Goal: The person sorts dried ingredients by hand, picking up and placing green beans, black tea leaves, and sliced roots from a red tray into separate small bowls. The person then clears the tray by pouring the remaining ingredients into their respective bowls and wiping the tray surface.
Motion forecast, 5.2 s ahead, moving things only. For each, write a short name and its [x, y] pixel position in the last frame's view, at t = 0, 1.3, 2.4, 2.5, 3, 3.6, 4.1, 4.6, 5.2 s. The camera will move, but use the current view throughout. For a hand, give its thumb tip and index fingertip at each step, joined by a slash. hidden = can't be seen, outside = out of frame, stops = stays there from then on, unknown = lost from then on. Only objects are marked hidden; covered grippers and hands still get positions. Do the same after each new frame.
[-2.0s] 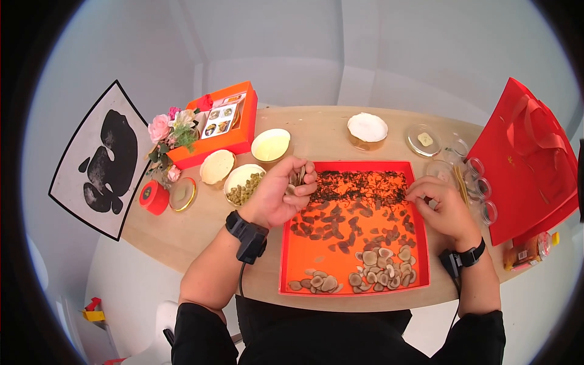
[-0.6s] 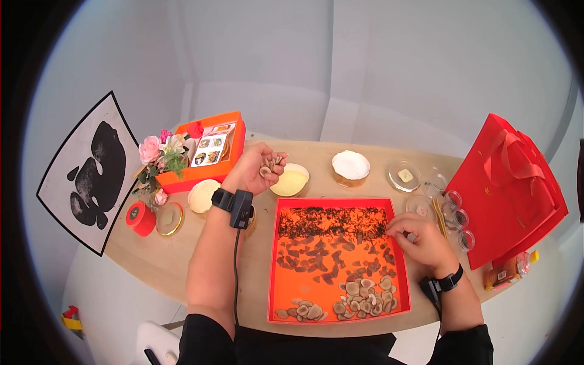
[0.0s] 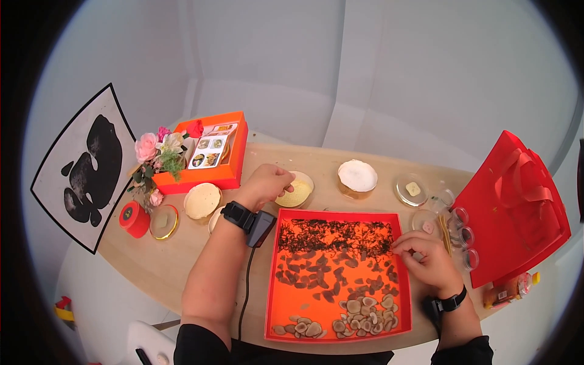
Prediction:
left hand: [291, 174]/[292, 181] [288, 172]/[288, 176] [294, 172]/[290, 178] [291, 170]/[291, 176] [291, 169]/[288, 177] [292, 173]/[291, 174] [294, 177]/[294, 170] [300, 170]/[297, 169] [292, 169]/[296, 158]

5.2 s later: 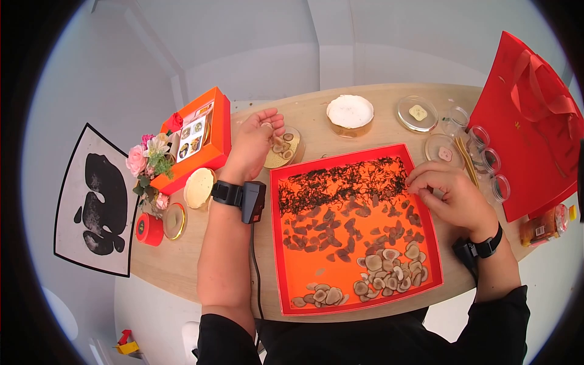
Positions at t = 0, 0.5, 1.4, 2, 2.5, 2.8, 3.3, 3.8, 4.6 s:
handful of round root slices: [392, 273] [392, 273] [392, 273] [392, 273] [392, 273] [392, 273] [392, 273] [393, 280] [412, 274]
left hand: [273, 125]/[276, 112] [279, 124]/[280, 117] [254, 123]/[258, 123] [290, 138]/[291, 130] [353, 260]/[370, 250] [372, 274]/[401, 260] [362, 289]/[386, 271] [361, 299]/[397, 274] [396, 287]/[431, 280]

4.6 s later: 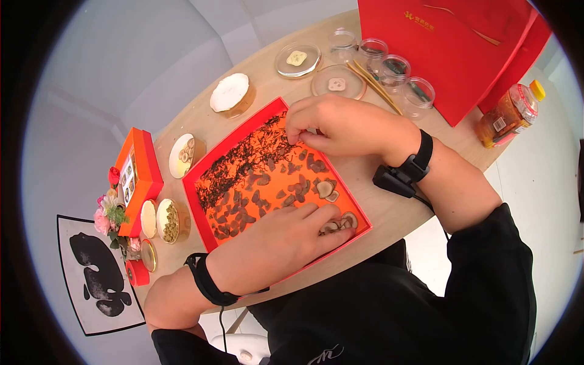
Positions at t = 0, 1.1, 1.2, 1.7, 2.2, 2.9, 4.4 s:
handful of round root slices: [335, 225] [313, 241] [298, 222] [259, 204] [170, 157] [163, 156] [157, 155]
left hand: [312, 246]/[353, 228] [308, 250]/[322, 239] [302, 242]/[313, 230] [246, 177]/[265, 189] [164, 144]/[168, 142] [154, 152]/[154, 147] [145, 152]/[149, 143]

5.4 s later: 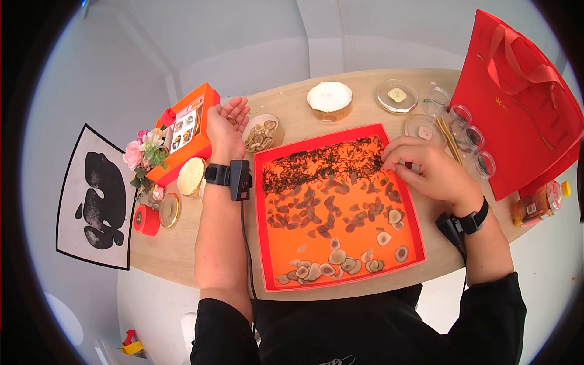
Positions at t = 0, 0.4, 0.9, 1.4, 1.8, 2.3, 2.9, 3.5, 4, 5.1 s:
handful of round root slices: [234, 120] [260, 135] stops
handful of round root slices: [348, 264] [348, 264] [348, 264] [348, 264] [348, 264] [348, 264] [357, 262] [317, 266] [289, 269] [280, 271]
left hand: [217, 105]/[238, 97] [216, 94]/[243, 92] [261, 138]/[266, 116] [256, 182]/[260, 173] [257, 189]/[266, 182] [260, 187]/[268, 181] [261, 187]/[269, 180] [260, 188]/[268, 182] [260, 188]/[267, 182] [255, 186]/[262, 180]
right hand: [399, 169]/[392, 168] [399, 169]/[393, 168] [398, 171]/[392, 167] [394, 223]/[391, 209] [397, 223]/[393, 217] [400, 249]/[392, 242] [389, 260]/[374, 247] [341, 272]/[318, 253] [308, 276]/[280, 265] [289, 276]/[277, 270]

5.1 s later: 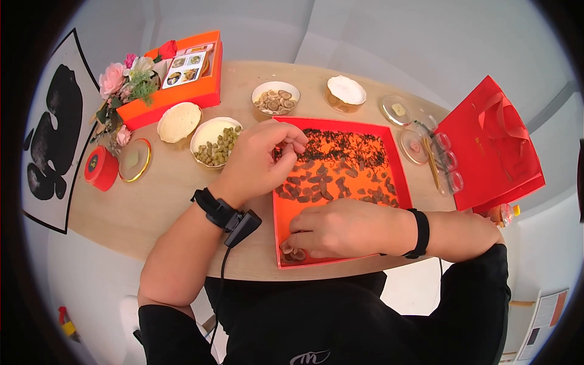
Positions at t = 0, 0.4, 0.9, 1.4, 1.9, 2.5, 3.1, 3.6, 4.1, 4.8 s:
handful of round root slices: [297, 245] [295, 246] [314, 215] [300, 97] [271, 96] [273, 92] [278, 91] [274, 92] [272, 93] [276, 100]
left hand: [287, 147]/[299, 142] [287, 147]/[299, 143] [283, 140]/[294, 133] [279, 160]/[289, 165] [291, 177]/[298, 181] [292, 177]/[300, 181] [293, 177]/[301, 182] [293, 177]/[301, 182] [294, 177]/[302, 182] [284, 161]/[296, 165]
right hand: [311, 249]/[295, 243] [305, 251]/[300, 240] [320, 222]/[312, 219] [303, 103]/[300, 101] [274, 97]/[268, 92] [276, 92]/[265, 82] [281, 85]/[269, 66] [277, 86]/[265, 71] [275, 88]/[266, 78] [288, 80]/[281, 75]

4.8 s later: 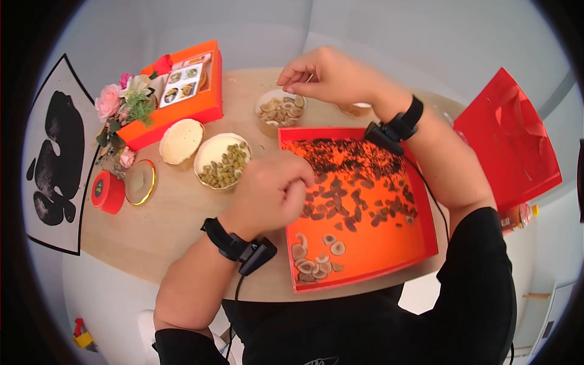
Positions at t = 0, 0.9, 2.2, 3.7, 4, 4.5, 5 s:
red square tray: [356, 208] [356, 208] [356, 208] [349, 224] stops
handful of round root slices: [313, 264] [313, 266] [315, 280] [313, 297] [323, 292] [330, 164] [283, 104]
left hand: [293, 182]/[307, 186] [278, 163]/[290, 165] [280, 164]/[293, 167] [297, 191]/[307, 194] [298, 189]/[308, 193] [253, 152]/[268, 156] [297, 194]/[304, 201]
right hand: [292, 90]/[283, 84] [330, 278]/[306, 260] [320, 289]/[310, 284] [317, 305]/[312, 301] [323, 296]/[322, 290] [327, 166]/[325, 162] [280, 101]/[284, 96]

